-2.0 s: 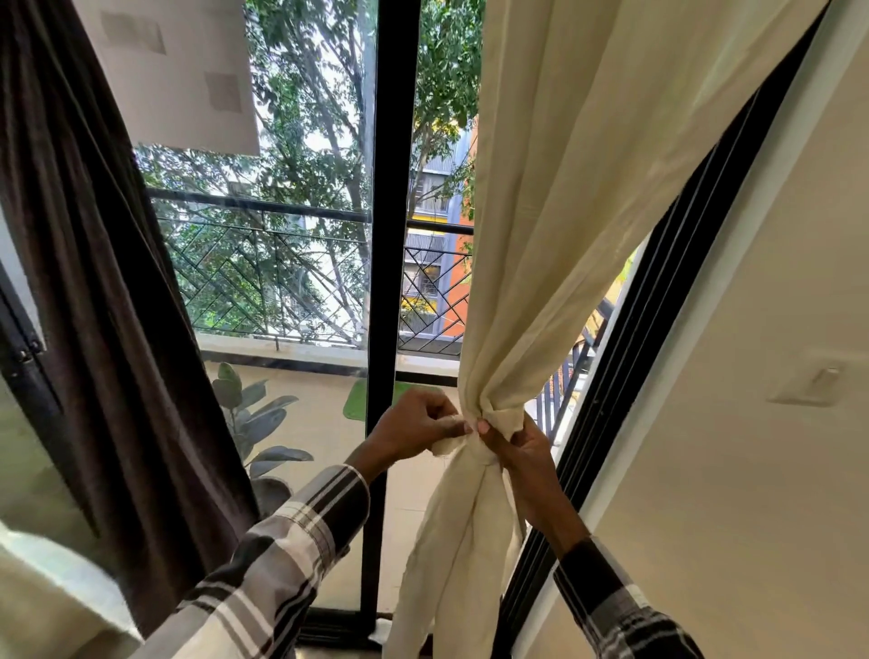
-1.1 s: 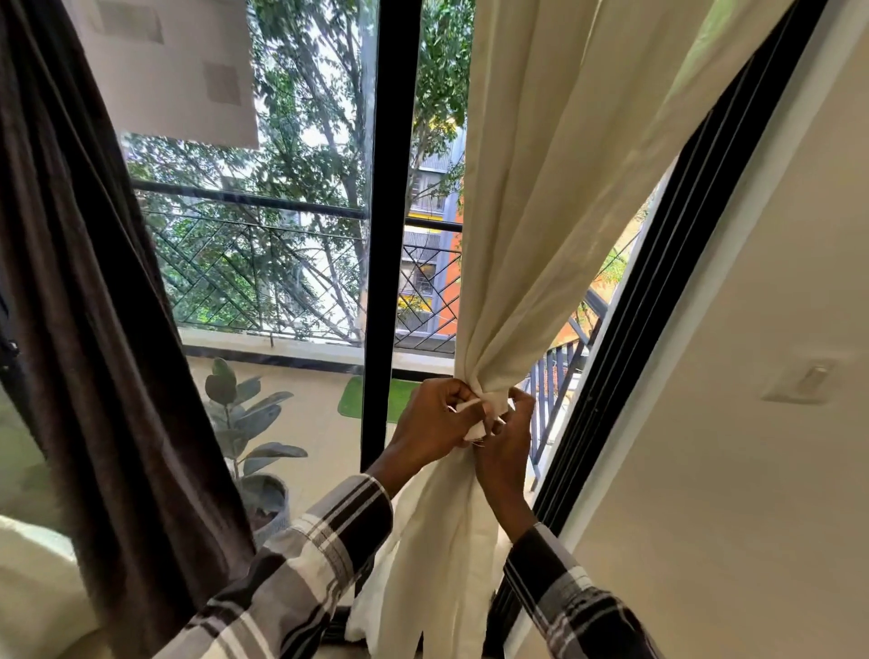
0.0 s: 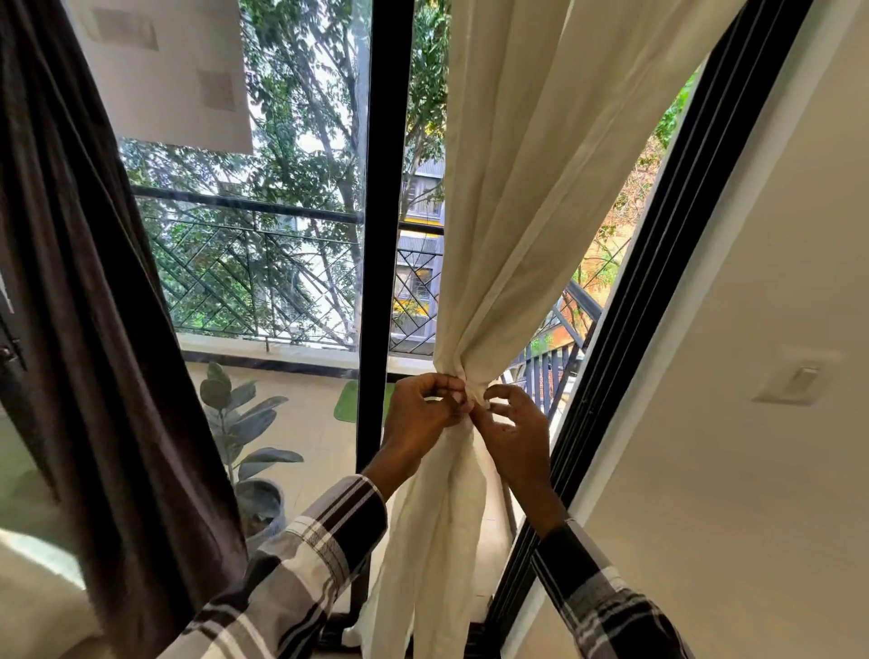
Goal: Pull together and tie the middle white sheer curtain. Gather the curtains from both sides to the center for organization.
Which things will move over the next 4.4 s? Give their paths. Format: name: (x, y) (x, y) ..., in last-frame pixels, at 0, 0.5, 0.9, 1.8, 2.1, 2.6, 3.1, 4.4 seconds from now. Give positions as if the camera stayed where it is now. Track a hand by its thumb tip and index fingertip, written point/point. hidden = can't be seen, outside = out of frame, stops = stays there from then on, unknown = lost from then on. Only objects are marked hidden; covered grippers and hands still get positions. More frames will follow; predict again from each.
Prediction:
white sheer curtain: (519, 251) (536, 214) outside stops
left hand: (463, 399)/(462, 393) (466, 333)/(470, 307) (402, 204)/(395, 151) unknown
right hand: (466, 406)/(485, 393) (471, 323)/(489, 301) (405, 170)/(441, 137) unknown

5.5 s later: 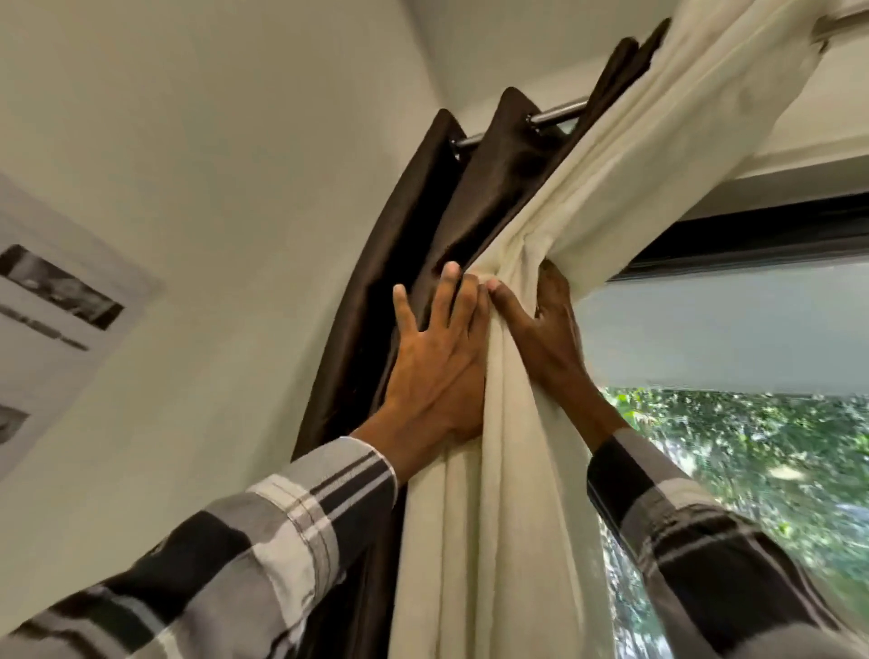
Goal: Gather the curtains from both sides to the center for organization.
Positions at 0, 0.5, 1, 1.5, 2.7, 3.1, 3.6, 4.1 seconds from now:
white sheer curtain: (516, 353) (408, 349) (390, 327) (381, 364) hidden hidden hidden hidden
dark brown satin curtain: (407, 272) (283, 312) (270, 313) (261, 325) (825, 273) hidden hidden hidden
left hand: (525, 385)/(485, 277) (385, 374)/(373, 307) (364, 389)/(352, 325) (360, 369)/(339, 305) unknown
right hand: (496, 279)/(528, 249) (383, 290)/(385, 277) (345, 248)/(389, 237) (353, 316)/(377, 289) unknown

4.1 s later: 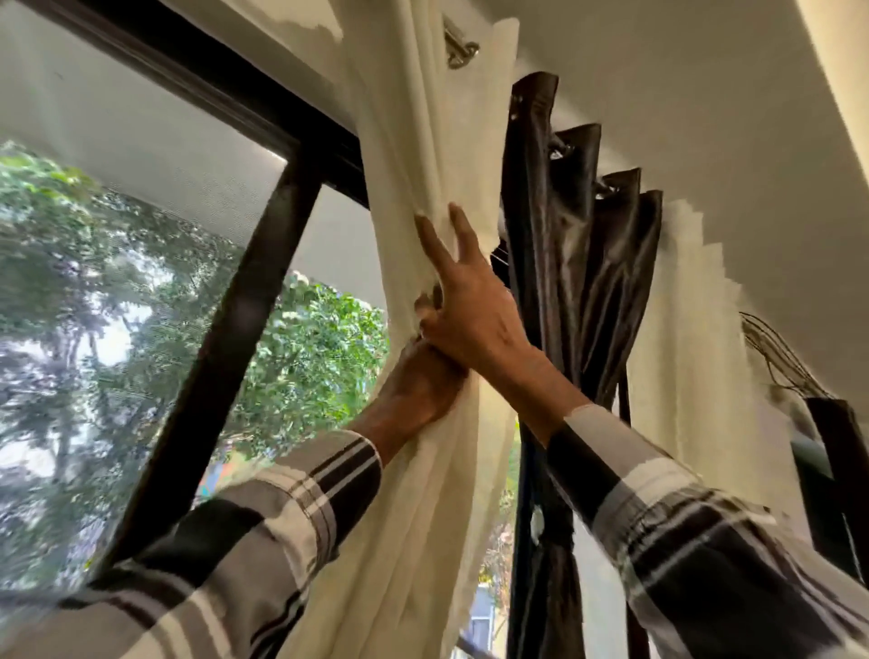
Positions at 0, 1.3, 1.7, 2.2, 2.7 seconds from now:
white sheer curtain: (693, 380) (767, 509) (794, 509) (794, 506) (807, 524)
dark brown satin curtain: (577, 312) (725, 373) (757, 398) (767, 405) (774, 417)
white sheer curtain: (441, 353) (684, 449) (714, 456) (734, 454) (745, 471)
left hand: (451, 353)/(454, 337) (725, 456)/(717, 430) (759, 474)/(751, 451) (758, 472)/(758, 450) (782, 488)/(757, 456)
right hand: (418, 299)/(419, 212) (699, 431)/(690, 417) (735, 450)/(722, 431) (749, 450)/(736, 432) (749, 457)/(741, 436)

